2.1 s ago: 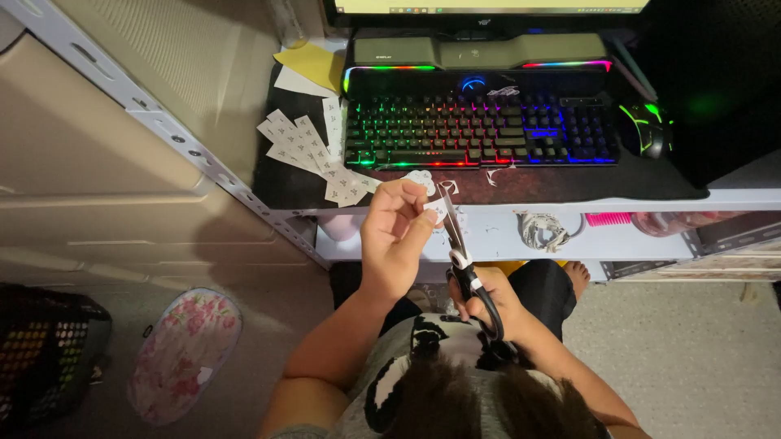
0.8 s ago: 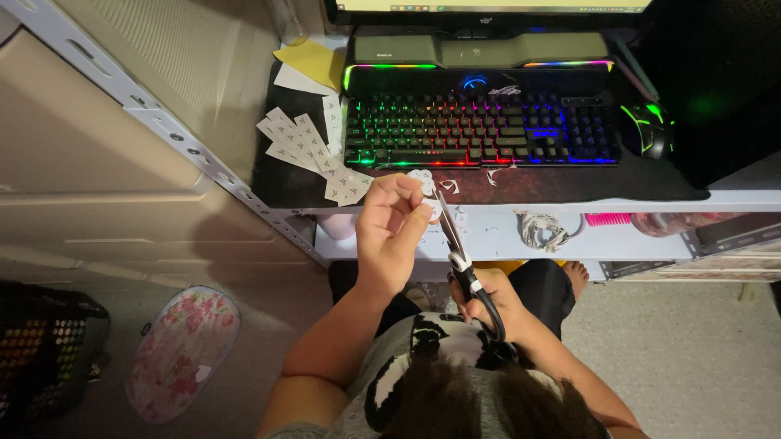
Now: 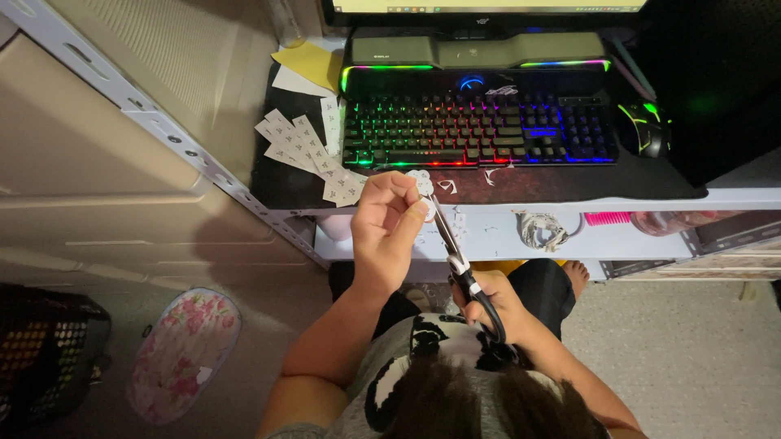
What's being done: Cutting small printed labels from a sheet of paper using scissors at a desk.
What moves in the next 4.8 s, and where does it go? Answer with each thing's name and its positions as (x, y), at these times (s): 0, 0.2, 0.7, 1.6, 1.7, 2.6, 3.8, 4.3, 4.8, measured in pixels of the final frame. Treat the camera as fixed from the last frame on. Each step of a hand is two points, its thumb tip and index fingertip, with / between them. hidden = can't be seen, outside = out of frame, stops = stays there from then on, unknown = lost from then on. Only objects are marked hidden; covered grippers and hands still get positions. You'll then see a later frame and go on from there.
left hand: (423, 205)/(413, 185) (423, 204)/(412, 186) (423, 202)/(410, 184) (429, 208)/(417, 185) (431, 209)/(420, 185) (437, 214)/(424, 197) stops

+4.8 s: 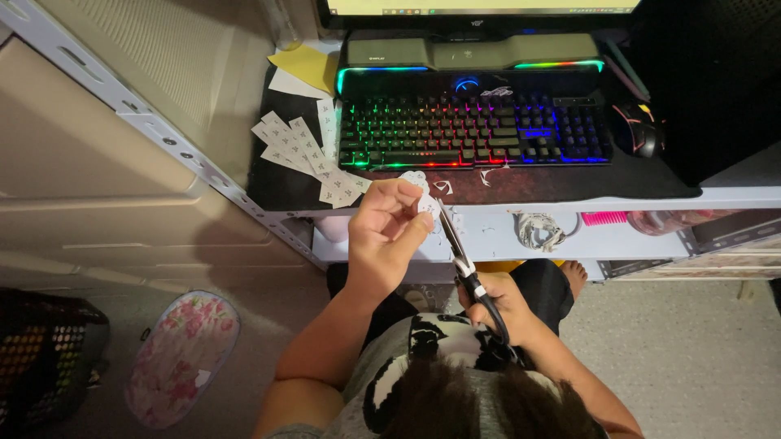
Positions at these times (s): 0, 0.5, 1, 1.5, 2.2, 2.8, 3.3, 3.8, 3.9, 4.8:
left hand: (427, 216)/(417, 195) (430, 219)/(422, 199) (431, 217)/(422, 199) (427, 215)/(420, 198) (434, 217)/(432, 201) stops

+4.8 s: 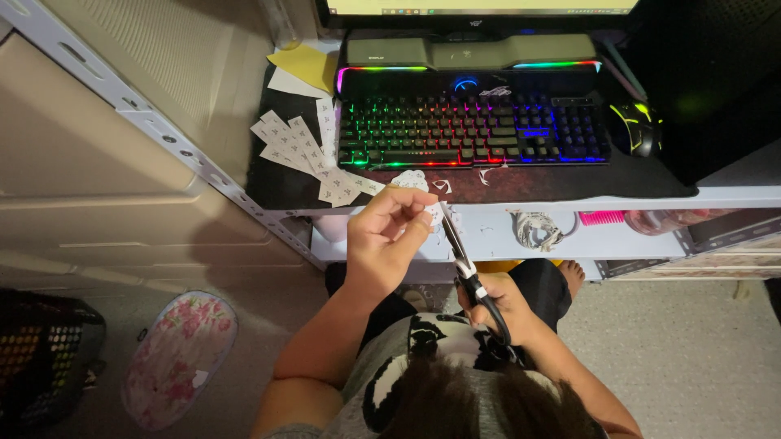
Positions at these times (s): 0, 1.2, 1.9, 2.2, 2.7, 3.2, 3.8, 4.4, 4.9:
black-handled scissors: (466, 268) (466, 271) (467, 273) (467, 272) (465, 272) (465, 273) (474, 260) (490, 240) (471, 236)
small white printed label: (433, 212) (429, 214) (429, 215) (430, 216) (429, 216) (428, 217) (417, 183) (413, 182) (410, 181)
left hand: (427, 216)/(432, 203) (420, 212)/(427, 198) (423, 214)/(426, 196) (426, 214)/(428, 196) (424, 216)/(427, 198) (423, 213)/(426, 194) (408, 189)/(409, 180) (433, 209)/(447, 207) (414, 422)/(553, 413)
right hand: (470, 318)/(471, 316) (466, 319)/(475, 320) (470, 322)/(473, 318) (470, 321)/(473, 319) (467, 323)/(470, 317) (468, 322)/(473, 320) (464, 304)/(472, 310) (486, 273)/(481, 296) (468, 270)/(466, 291)

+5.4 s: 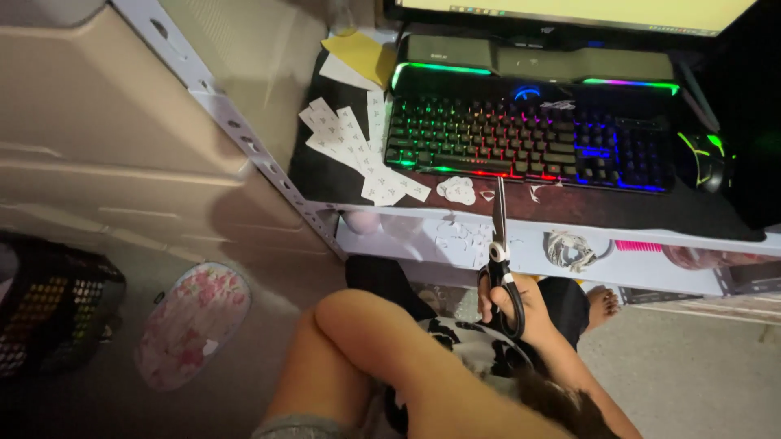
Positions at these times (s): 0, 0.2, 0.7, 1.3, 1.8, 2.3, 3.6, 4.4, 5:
black-handled scissors: (499, 254) (495, 256) (479, 261) (482, 263) (484, 265) (489, 270) (459, 274) (449, 258) (420, 245)
white strip of printed labels: (340, 138) (340, 138) (340, 138) (340, 138) (350, 147) (352, 144) (449, 181) (467, 184) (414, 183)
left hand: outside outside (365, 157)/(331, 157) (357, 150)/(339, 146) (352, 129)/(338, 113) (356, 130)/(339, 114) (414, 166)/(394, 151) (424, 198)/(416, 190) (391, 204)/(381, 193)
right hand: (488, 289)/(484, 311) (486, 292)/(483, 313) (468, 296)/(475, 317) (467, 298)/(479, 314) (470, 300)/(481, 313) (475, 302)/(485, 315) (454, 316)/(442, 279) (444, 295)/(443, 296) (419, 278)/(430, 286)

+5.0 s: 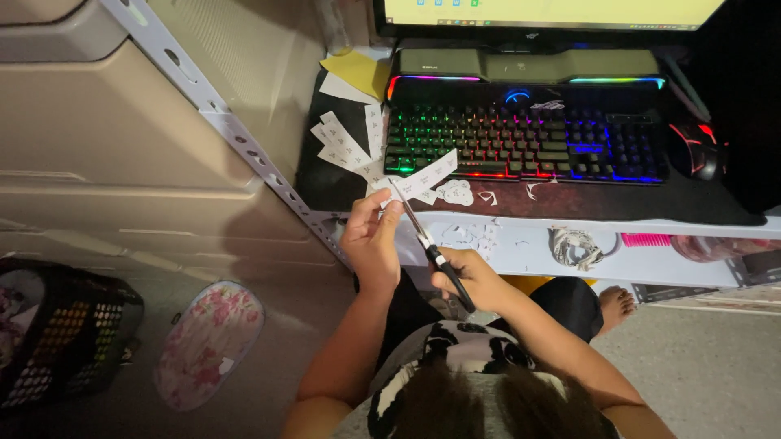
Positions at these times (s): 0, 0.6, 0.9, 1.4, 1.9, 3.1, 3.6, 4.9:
black-handled scissors: (427, 244) (401, 233) (395, 230) (429, 242) (484, 254) (499, 255) stops
white strip of printed labels: (417, 182) (389, 180) (385, 179) (401, 183) stops
small white printed label: hidden hidden hidden (385, 197) (480, 213) (498, 220) (497, 219) (492, 216)
left hand: (396, 204)/(387, 194) (351, 195)/(345, 187) (348, 194)/(343, 187) (380, 200)/(371, 194) (469, 213)/(458, 202) (487, 224)/(480, 214) (487, 224)/(478, 214) (479, 219)/(466, 207)
right hand: (427, 275)/(438, 283) (405, 257)/(417, 272) (399, 256)/(413, 270) (429, 281)/(418, 282) (489, 316)/(459, 289) (505, 321)/(468, 298) (508, 318)/(470, 299) (513, 319)/(474, 306)

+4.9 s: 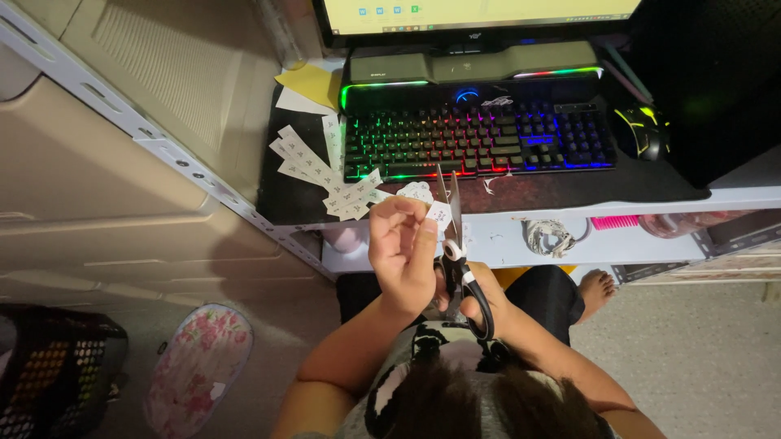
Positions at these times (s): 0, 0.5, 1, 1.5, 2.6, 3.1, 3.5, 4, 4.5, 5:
left hand: (427, 220)/(413, 209) (426, 219)/(410, 209) (424, 218)/(408, 207) (424, 215)/(406, 202) (432, 210)/(413, 195) (430, 208)/(411, 193) (430, 209)/(410, 189) (431, 207)/(411, 187) (431, 206)/(412, 187) (444, 215)/(415, 186)
right hand: (470, 314)/(438, 305) (469, 317)/(439, 307) (469, 319)/(444, 311) (470, 317)/(445, 310) (477, 319)/(455, 313) stops

